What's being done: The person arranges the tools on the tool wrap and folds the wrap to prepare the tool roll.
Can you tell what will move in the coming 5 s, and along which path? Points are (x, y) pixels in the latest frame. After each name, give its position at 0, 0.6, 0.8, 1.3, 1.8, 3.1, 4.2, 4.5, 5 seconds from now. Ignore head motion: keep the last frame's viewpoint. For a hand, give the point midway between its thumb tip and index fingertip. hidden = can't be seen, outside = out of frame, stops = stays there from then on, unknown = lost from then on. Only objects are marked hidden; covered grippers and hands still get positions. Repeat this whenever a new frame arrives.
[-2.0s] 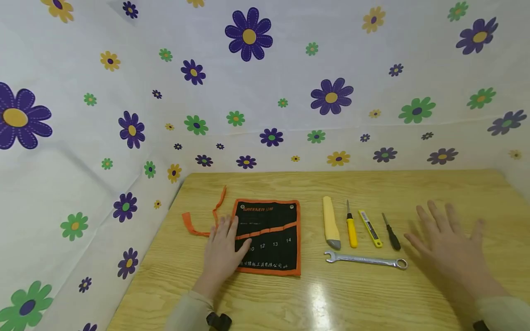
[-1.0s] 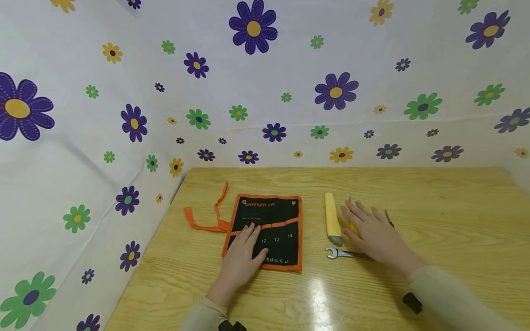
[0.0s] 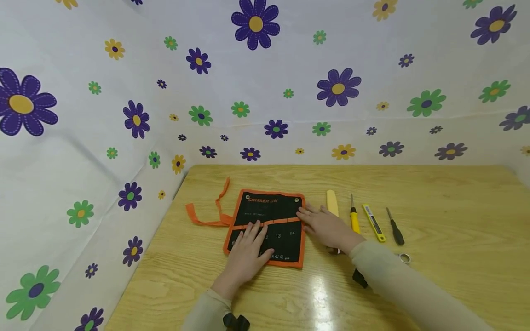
black tool wrap with orange trim: (267, 228) (271, 227) (271, 227) (273, 224) (275, 222) (282, 218) stops

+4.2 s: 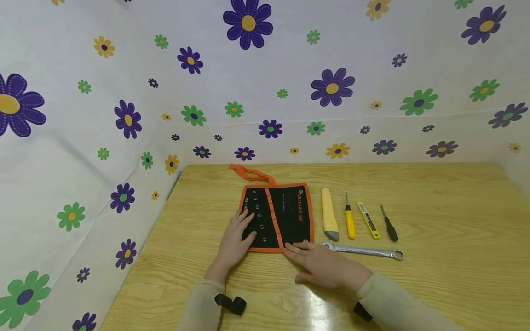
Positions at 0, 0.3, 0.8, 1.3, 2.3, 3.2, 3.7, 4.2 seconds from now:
large pale yellow utility knife: (329, 215) (329, 215) (329, 215) (329, 215) (325, 215) (334, 207) (332, 206) (316, 219)
right hand: (288, 261) (288, 263) (298, 246) (321, 222) (326, 222) (340, 205) (346, 202) (338, 208)

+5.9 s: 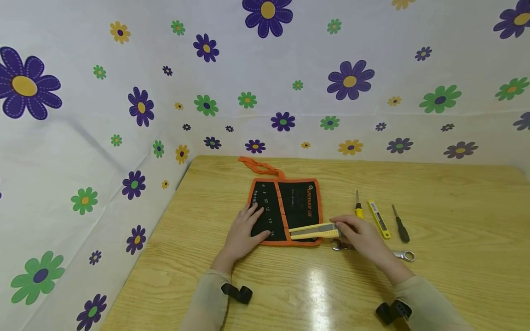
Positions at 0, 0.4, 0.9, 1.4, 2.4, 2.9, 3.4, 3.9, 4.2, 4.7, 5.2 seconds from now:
large pale yellow utility knife: (318, 231) (312, 233) (303, 234) (297, 235) stops
silver combination wrench: (396, 254) (396, 254) (396, 254) (396, 254) (396, 254) (396, 254) (396, 254) (396, 254) (396, 254) (396, 254) (366, 251)
right hand: (333, 220) (326, 223) (323, 228) (315, 233) (299, 234) (299, 236) (300, 236) (323, 232) (352, 237) (394, 249) (399, 254)

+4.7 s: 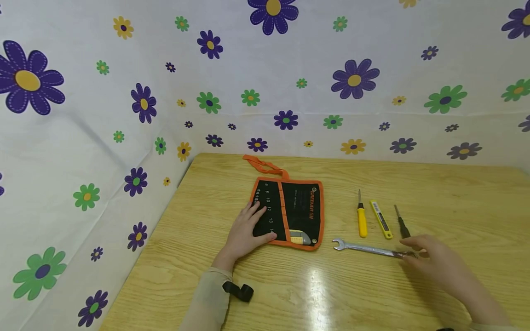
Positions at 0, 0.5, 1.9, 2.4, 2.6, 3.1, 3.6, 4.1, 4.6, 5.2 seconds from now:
silver combination wrench: (374, 250) (375, 251) (369, 242) (345, 220) (333, 218) (326, 218) (318, 219) (303, 220) (298, 219) (295, 218)
right hand: (397, 249) (402, 255) (400, 230) (374, 213) (363, 211) (351, 209) (344, 213) (329, 216) (319, 216) (308, 216)

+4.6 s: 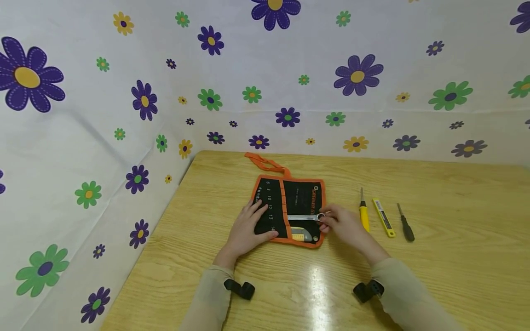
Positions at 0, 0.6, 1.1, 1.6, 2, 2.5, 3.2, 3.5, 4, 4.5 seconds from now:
yellow-handled screwdriver: (364, 212) (364, 212) (364, 212) (364, 212) (364, 212) (361, 212) (359, 210) (355, 205) (334, 199) (316, 203)
right hand: (321, 214) (310, 215) (310, 218) (327, 214) (350, 206) (361, 211) (361, 214) (359, 210) (345, 203) (328, 204)

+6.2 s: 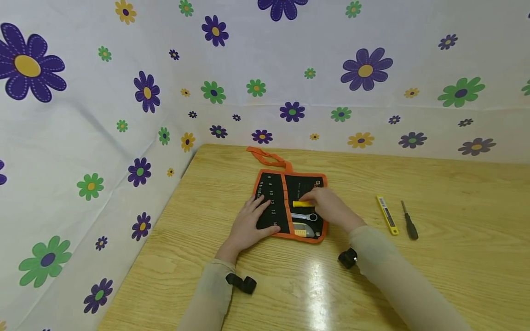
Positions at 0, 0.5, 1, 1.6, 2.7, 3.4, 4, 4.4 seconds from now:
right hand: (306, 201) (300, 201) (294, 202) (290, 201) (298, 200) (324, 203) (366, 205) (379, 212)

